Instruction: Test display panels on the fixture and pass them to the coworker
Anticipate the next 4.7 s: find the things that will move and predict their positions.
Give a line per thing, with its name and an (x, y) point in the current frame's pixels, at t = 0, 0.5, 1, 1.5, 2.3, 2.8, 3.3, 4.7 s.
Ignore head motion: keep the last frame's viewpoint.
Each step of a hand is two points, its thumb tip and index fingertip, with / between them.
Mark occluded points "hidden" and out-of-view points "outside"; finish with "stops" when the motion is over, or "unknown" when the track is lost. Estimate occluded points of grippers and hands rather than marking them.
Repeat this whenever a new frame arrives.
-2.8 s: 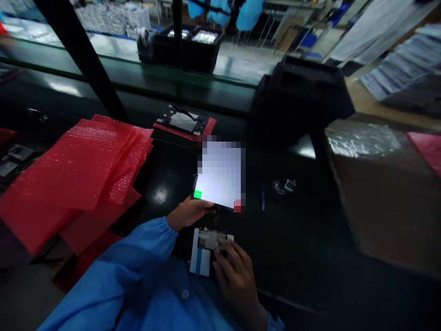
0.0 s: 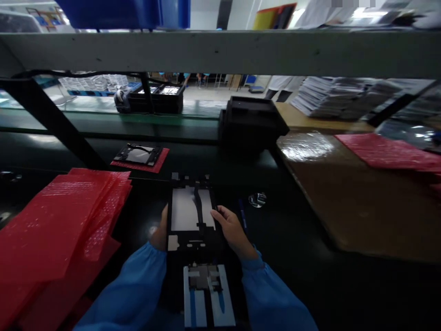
tablet display panel: (192, 213) (188, 203) (190, 203) (188, 203) (203, 213) (201, 213) (205, 214) (177, 161)
blue pen: (242, 213) (235, 208) (230, 213) (235, 213) (237, 205) stops
red bubble wrap bag: hidden hidden hidden hidden hidden (70, 212) (108, 212) (181, 165)
right hand: (210, 208)/(210, 215) (231, 208)/(237, 215) (214, 206)/(220, 215) (222, 204)/(226, 214) (215, 209)/(216, 207) (214, 207)/(215, 205) (217, 211)/(216, 207) (281, 195)/(274, 196)

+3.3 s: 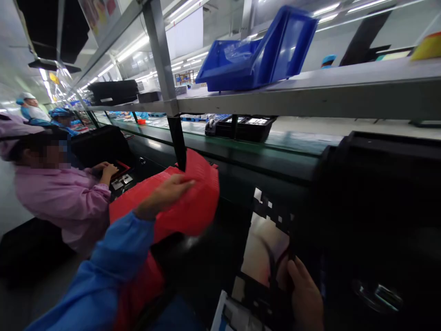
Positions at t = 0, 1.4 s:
tablet display panel: (265, 253) (247, 185)
red bubble wrap bag: (189, 198) (250, 190)
left hand: (197, 183)/(198, 187) (246, 198)/(245, 192)
right hand: (284, 258)/(282, 255) outside/(425, 307)

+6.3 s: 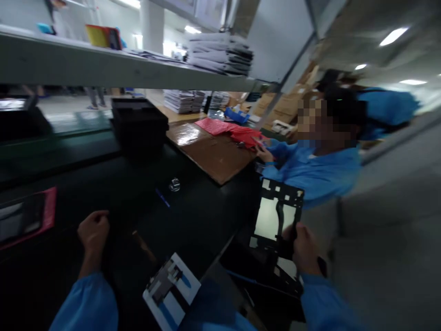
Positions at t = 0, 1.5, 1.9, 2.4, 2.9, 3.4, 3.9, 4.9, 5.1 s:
tablet display panel: (277, 219) (98, 225) (102, 224) (129, 221) (125, 223) stops
copper flex ribbon cable: (144, 246) (144, 246) (141, 266) (145, 243) (147, 251) (146, 247) (149, 246) stops
right hand: (296, 220)/(286, 232) (170, 320)/(150, 298) (142, 270)/(151, 264) (137, 230)/(144, 232) (123, 214)/(131, 212) (136, 213)/(137, 213) (140, 228)/(143, 220) (134, 232)/(145, 223) (135, 231)/(144, 222)

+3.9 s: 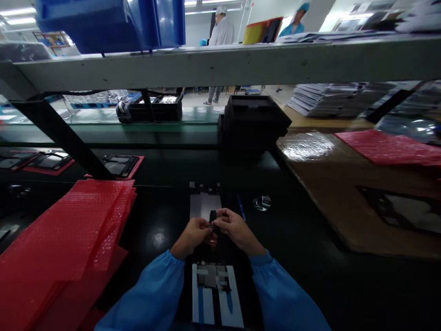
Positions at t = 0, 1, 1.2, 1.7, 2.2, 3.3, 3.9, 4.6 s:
left hand: (219, 228)/(214, 229) (217, 228)/(214, 230) (217, 228)/(214, 229) (219, 228)/(214, 229) (219, 227)/(214, 230) (192, 204)/(190, 199) (216, 233)/(211, 211) (195, 225)/(199, 227)

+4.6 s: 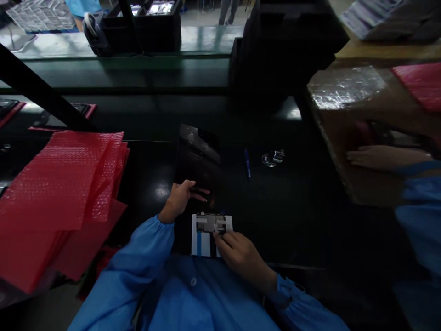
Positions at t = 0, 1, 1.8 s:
tablet display panel: (198, 164) (202, 148) (213, 157)
left hand: (195, 181)/(200, 183) (197, 195)/(198, 174) (202, 200)/(205, 183)
right hand: (220, 241)/(210, 237) (207, 186)/(195, 177) (199, 167)/(196, 147)

